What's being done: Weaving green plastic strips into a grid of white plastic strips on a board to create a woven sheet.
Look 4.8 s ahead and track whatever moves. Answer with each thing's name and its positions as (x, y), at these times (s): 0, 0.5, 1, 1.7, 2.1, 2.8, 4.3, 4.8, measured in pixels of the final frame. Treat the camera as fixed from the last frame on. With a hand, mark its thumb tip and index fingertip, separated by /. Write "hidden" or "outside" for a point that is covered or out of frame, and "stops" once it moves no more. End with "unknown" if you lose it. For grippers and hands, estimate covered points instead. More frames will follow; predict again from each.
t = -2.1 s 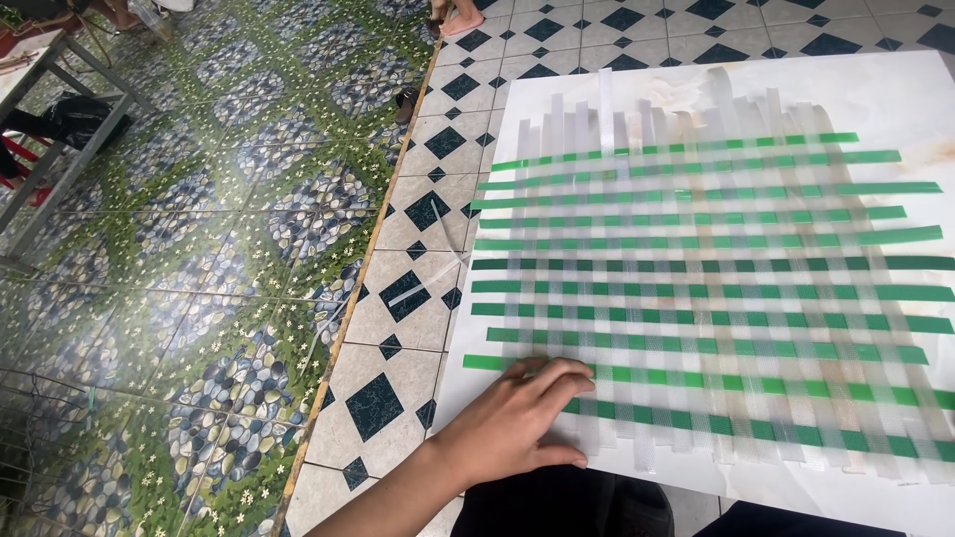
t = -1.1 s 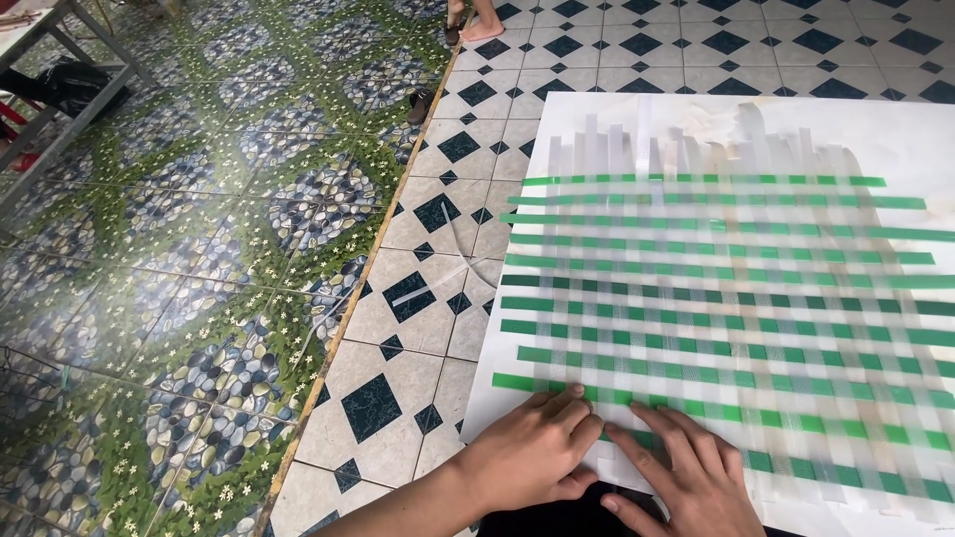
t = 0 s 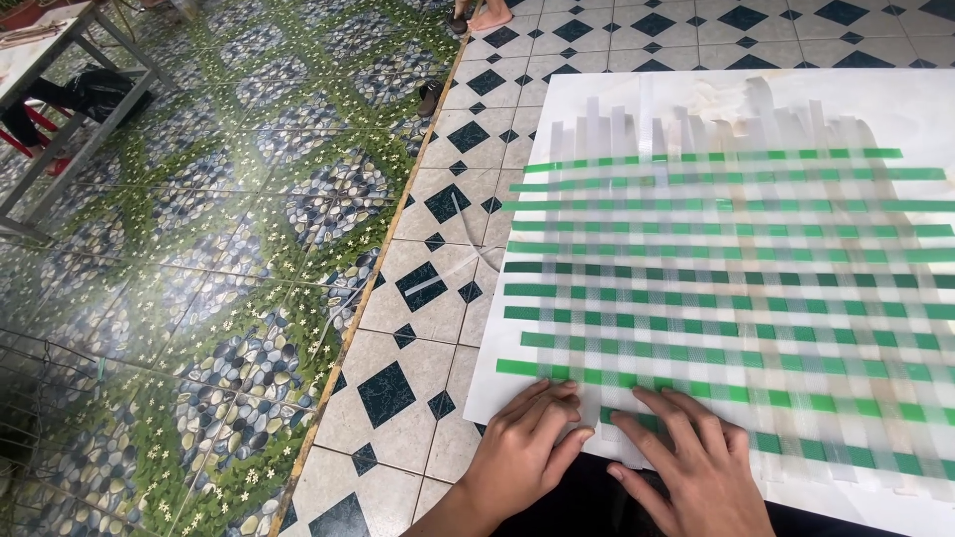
dark green plastic strip: (806, 447) (811, 456) (807, 459) (804, 459) (797, 454) (776, 447) (769, 441) (765, 441)
left hand: (587, 431)/(575, 418) (591, 431)/(574, 423) (601, 456)/(579, 422) (600, 459)/(582, 417) (597, 455)/(577, 417) (578, 424)/(574, 417) (548, 456)/(565, 386) (559, 442)/(554, 403)
right hand: (609, 470)/(614, 418) (616, 476)/(609, 417) (625, 494)/(612, 427) (642, 493)/(638, 425) (647, 488)/(650, 423) (695, 444)/(682, 361) (583, 475)/(571, 406) (583, 479)/(575, 408)

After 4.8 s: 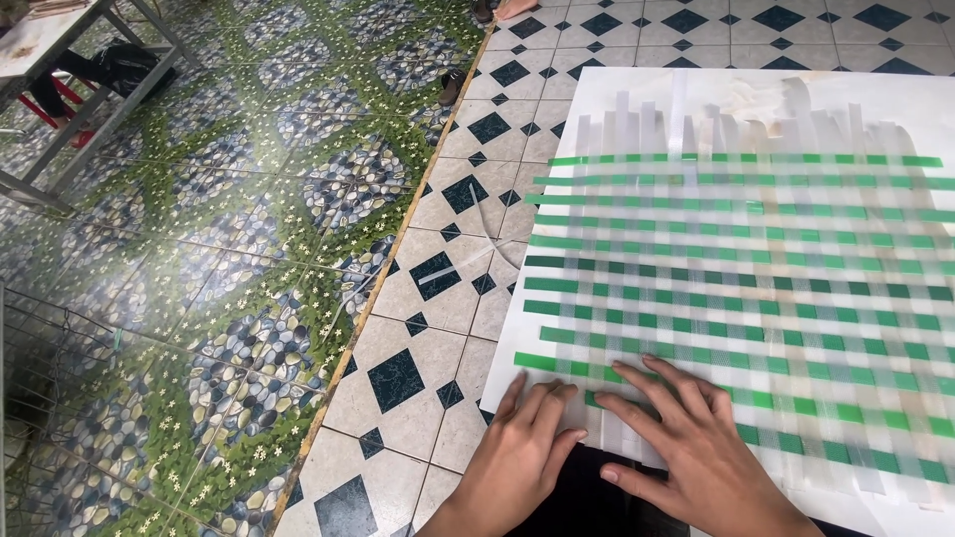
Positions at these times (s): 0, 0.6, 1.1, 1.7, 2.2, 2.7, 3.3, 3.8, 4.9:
dark green plastic strip: (794, 443) (802, 432) (804, 439) (806, 440) (806, 444) (810, 445) (805, 446) (801, 441) (827, 451)
left hand: (581, 432)/(577, 393) (598, 395)/(590, 384) (591, 387)/(575, 326) (591, 384)/(573, 323) (591, 382)/(584, 330) (598, 387)/(598, 352) (589, 383)/(582, 344) (595, 398)/(581, 349) (590, 382)/(604, 341)
right hand: (602, 470)/(596, 399) (610, 450)/(602, 378) (611, 456)/(602, 384) (610, 455)/(606, 381) (611, 456)/(605, 381) (611, 453)/(608, 380) (611, 451)/(599, 376) (608, 454)/(599, 378) outside

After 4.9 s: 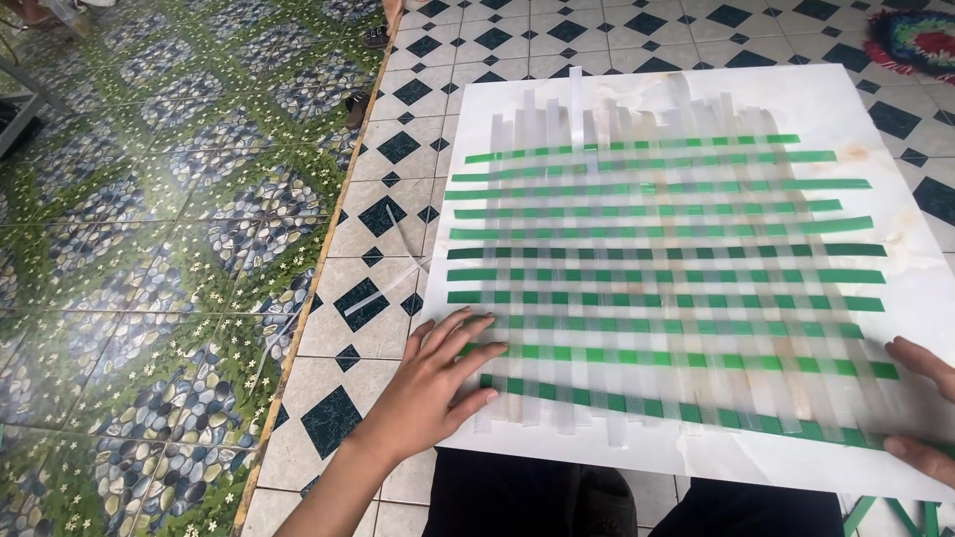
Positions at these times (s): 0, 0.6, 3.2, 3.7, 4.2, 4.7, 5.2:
dark green plastic strip: (719, 418) (721, 417) (680, 386) (672, 385) (658, 398) (653, 398) (649, 391)
left hand: (498, 396)/(506, 353) (489, 389)/(504, 350) (489, 371)/(501, 320) (657, 393)/(665, 340) (642, 406)/(658, 357) (642, 403)/(658, 353) (641, 392)/(657, 357)
right hand: (887, 437)/(899, 339) (896, 451)/(896, 348) (898, 404)/(918, 344) (895, 415)/(892, 351) (909, 403)/(891, 340) (802, 429)/(758, 344) (796, 412)/(757, 345)

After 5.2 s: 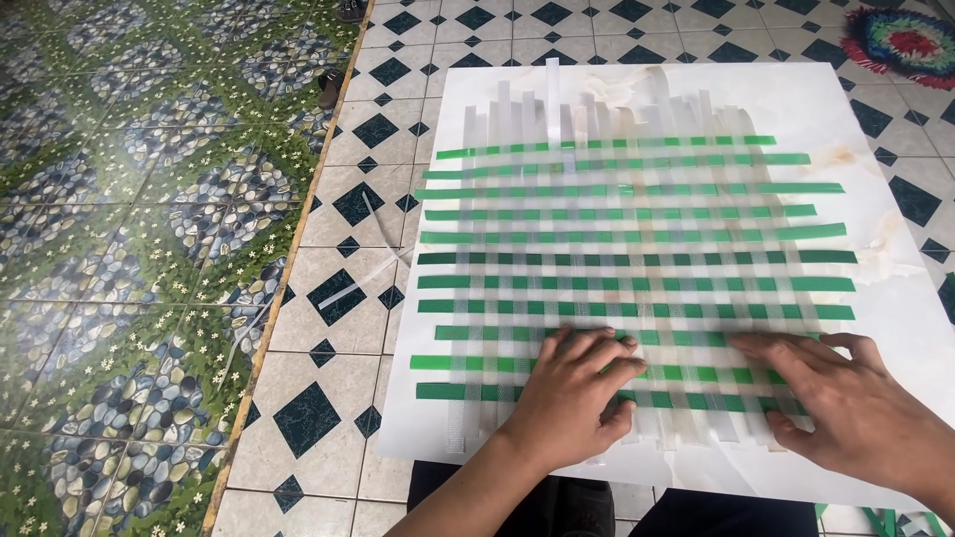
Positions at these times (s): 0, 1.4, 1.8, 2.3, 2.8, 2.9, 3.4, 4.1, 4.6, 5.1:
dark green plastic strip: (633, 398) (647, 402) (654, 403) (641, 405) (642, 403) (643, 404) (646, 405) (646, 394) (648, 399) (648, 415)
left hand: (627, 403)/(643, 367) (590, 408)/(626, 368) (589, 376)/(587, 356) (595, 377)/(590, 369) (584, 368)/(586, 369) (602, 380)/(587, 372) (595, 419)/(611, 339) (599, 407)/(618, 337) (610, 420)/(619, 338) (627, 440)/(618, 349)
right hand: (774, 418)/(739, 351) (764, 408)/(725, 339) (737, 389)/(715, 319) (741, 385)/(705, 328) (734, 380)/(696, 328) (738, 389)/(701, 326) (735, 426)/(691, 335) (737, 414)/(692, 334) (739, 416)/(693, 336) (745, 331)/(735, 290)

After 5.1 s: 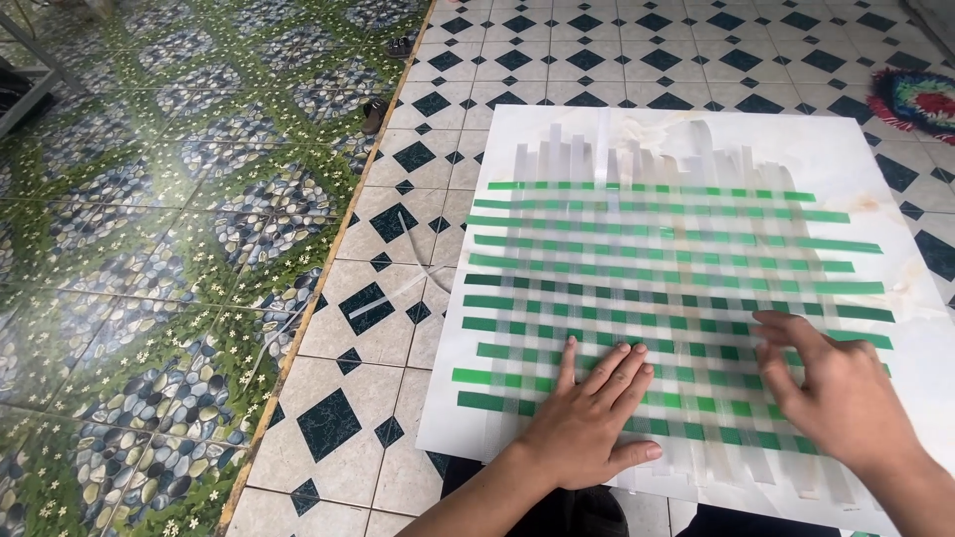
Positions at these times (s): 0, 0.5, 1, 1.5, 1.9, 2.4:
left hand: (660, 450)/(652, 366) (586, 374)/(580, 333) (570, 354)/(576, 342) (559, 372)/(572, 349) (553, 372)/(556, 356) (560, 368)/(566, 348)
right hand: (774, 358)/(765, 319) (696, 371)/(698, 327) (688, 394)/(693, 335) (694, 400)/(696, 336) (692, 395)/(694, 336) (693, 387)/(692, 336)

